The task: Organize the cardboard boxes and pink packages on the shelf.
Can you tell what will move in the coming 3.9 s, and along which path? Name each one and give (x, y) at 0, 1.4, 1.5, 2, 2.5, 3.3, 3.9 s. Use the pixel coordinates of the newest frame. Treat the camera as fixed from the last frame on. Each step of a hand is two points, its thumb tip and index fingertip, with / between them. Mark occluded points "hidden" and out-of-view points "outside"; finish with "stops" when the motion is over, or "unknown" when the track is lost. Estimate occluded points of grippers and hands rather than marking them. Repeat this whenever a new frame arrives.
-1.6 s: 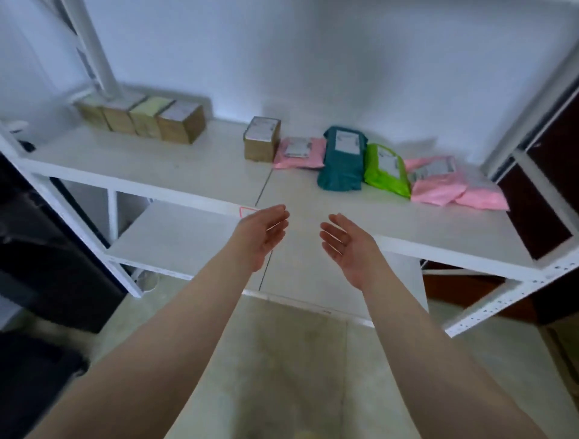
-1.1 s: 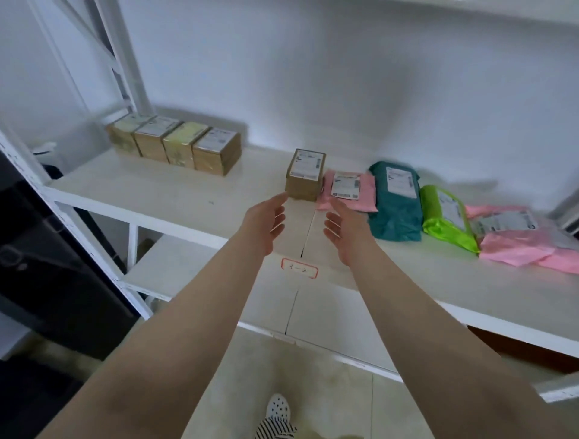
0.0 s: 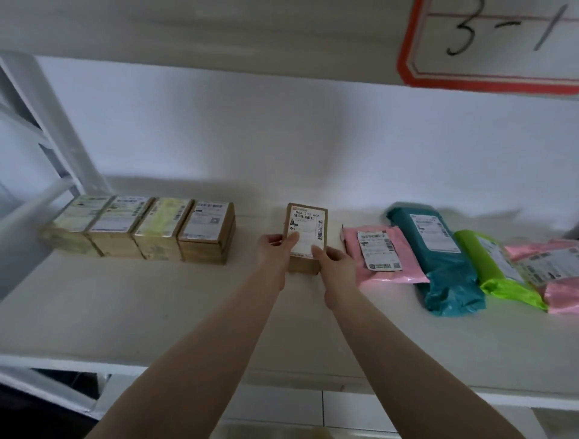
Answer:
small cardboard box with white label: (306, 235) (271, 223) (267, 225) (252, 230) (246, 231) stops
flat pink mailer package: (383, 254) (383, 254) (383, 254) (383, 254) (383, 254) (375, 252) (367, 253)
left hand: (299, 233)/(285, 236) (246, 233)/(243, 224) (241, 228)/(239, 222) (216, 223)/(199, 210) (219, 227)/(197, 212) (355, 246)/(332, 240) (368, 259)/(363, 258)
right hand: (314, 250)/(313, 247) (276, 243)/(283, 235) (274, 239)/(276, 236) (255, 230)/(260, 237) (252, 225)/(255, 236) (405, 240)/(407, 245) (387, 260)/(392, 254)

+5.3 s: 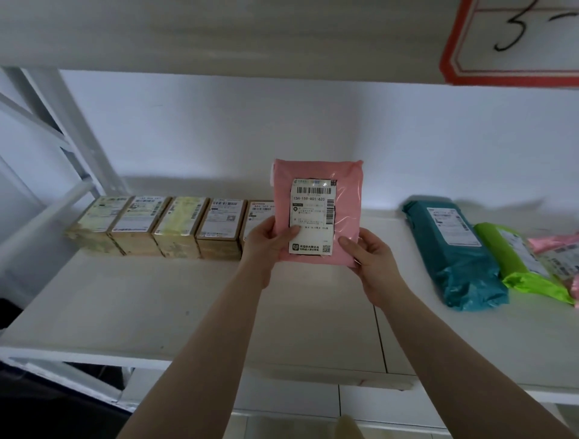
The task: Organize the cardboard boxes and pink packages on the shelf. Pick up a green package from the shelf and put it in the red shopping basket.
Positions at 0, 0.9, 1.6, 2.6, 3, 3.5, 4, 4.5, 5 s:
flat pink mailer package: (316, 213) (315, 239) (311, 240) (311, 240) (311, 240) (311, 240) (311, 240) (311, 240) hidden
dark teal-green mailer package: (453, 252) (453, 252) (451, 247) (428, 249) (405, 230) (439, 234) (466, 241) (558, 288) outside
left hand: (298, 230)/(295, 218) (296, 252)/(274, 225) (374, 248)/(363, 228) (430, 243)/(424, 258) (403, 245)/(385, 243) (421, 252)/(404, 242) (434, 258)/(423, 248) (505, 297)/(489, 284) outside
right hand: (339, 242)/(339, 230) (332, 240)/(341, 243) (429, 232)/(446, 228) (431, 271)/(440, 250) (448, 248)/(457, 239) (474, 261)/(461, 245) (502, 277)/(481, 254) outside/(568, 309) outside

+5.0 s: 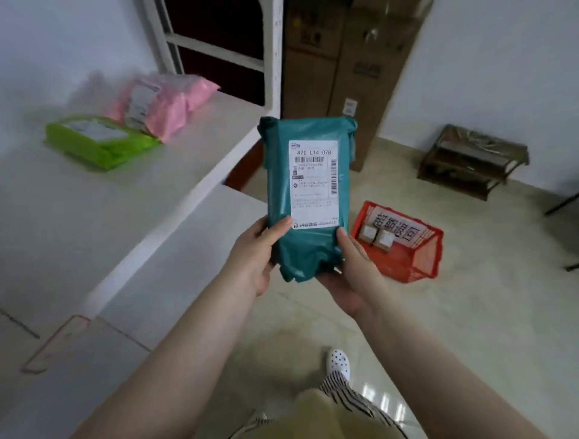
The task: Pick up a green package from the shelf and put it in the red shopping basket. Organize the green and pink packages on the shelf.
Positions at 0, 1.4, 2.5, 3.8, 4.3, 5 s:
dark teal-green mailer package: (309, 196) (452, 202) (402, 266) (461, 191) hidden hidden
lime green mailer package: (100, 140) (100, 140) (100, 140) (100, 140) (100, 140) (111, 136)
left hand: (293, 219)/(287, 213) (444, 199)/(436, 206) (397, 263)/(394, 268) (374, 154)/(375, 155) (219, 147)/(214, 155) (91, 130)/(92, 163)
right hand: (334, 232)/(328, 230) (461, 214)/(456, 220) (408, 272)/(410, 278) (390, 145)/(383, 148) (246, 130)/(242, 141) (130, 129)/(138, 142)

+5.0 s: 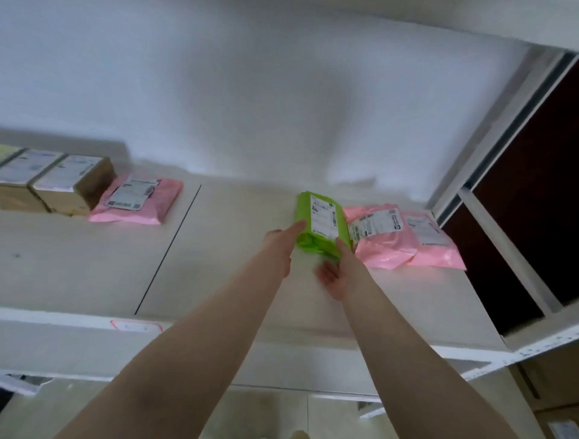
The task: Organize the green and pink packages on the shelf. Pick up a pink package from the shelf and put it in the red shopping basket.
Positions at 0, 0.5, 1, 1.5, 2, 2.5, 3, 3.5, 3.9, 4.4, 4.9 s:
lime green mailer package: (322, 224) (318, 223) (238, 201) (203, 194) (204, 190) (203, 185) (204, 204) (208, 209) (196, 206) stops
left hand: (306, 218)/(288, 232) (309, 218)/(293, 226) (204, 200)/(202, 193) (157, 203)/(159, 186) (156, 200)/(160, 183) (156, 194)/(160, 177) (167, 198)/(163, 199) (180, 200)/(165, 193) (222, 187)/(203, 169) (345, 224)/(333, 236) (355, 233)/(361, 241)
right hand: (332, 238)/(327, 249) (325, 231)/(328, 238) (241, 211)/(242, 212) (197, 210)/(199, 201) (197, 205)/(199, 196) (198, 200)/(201, 192) (204, 207)/(220, 205) (214, 210)/(233, 212) (256, 196)/(268, 199) (400, 214)/(418, 214) (390, 226)/(396, 217)

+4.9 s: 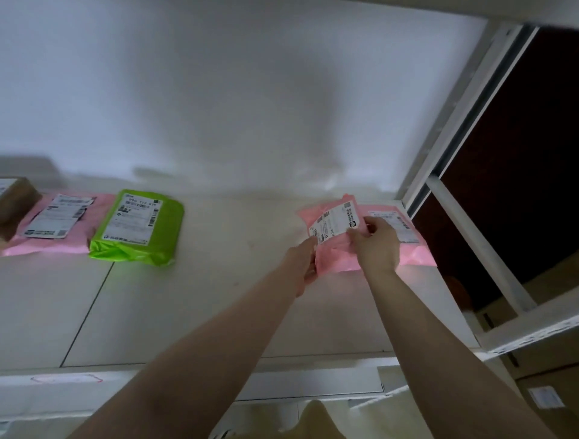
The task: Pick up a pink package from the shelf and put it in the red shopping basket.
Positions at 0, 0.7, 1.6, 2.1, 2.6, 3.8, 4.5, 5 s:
pink mailer package with yellow-marked label: (335, 234) (278, 207) (237, 236) (221, 239) (227, 255) hidden hidden outside
left hand: (316, 242)/(322, 251) (264, 215)/(261, 217) (207, 229)/(208, 228) (194, 233)/(192, 234) (208, 246)/(210, 244) outside outside outside
right hand: (353, 230)/(360, 219) (299, 220)/(322, 217) (266, 231)/(265, 223) (252, 233)/(249, 226) (261, 253)/(261, 245) unknown

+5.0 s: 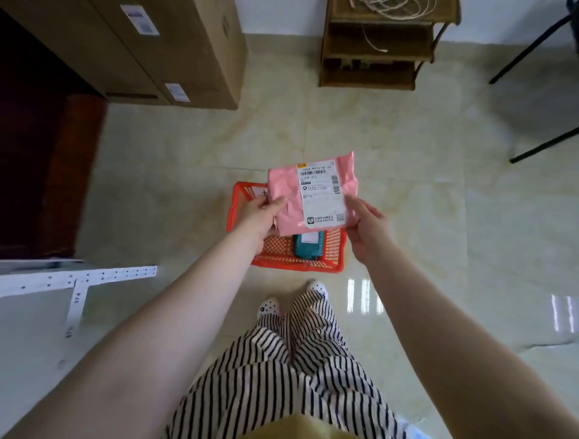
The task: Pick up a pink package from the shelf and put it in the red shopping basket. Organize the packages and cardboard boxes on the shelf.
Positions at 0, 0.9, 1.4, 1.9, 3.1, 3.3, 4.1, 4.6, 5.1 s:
pink mailer package with yellow-marked label: (313, 196) (312, 224) (312, 221) (313, 219) outside hidden hidden hidden hidden
left hand: (287, 197)/(285, 195) (303, 233)/(302, 231) unknown
right hand: (344, 199)/(345, 204) (317, 230)/(326, 227) (316, 227)/(326, 223) (317, 224)/(328, 225) outside outside outside outside outside

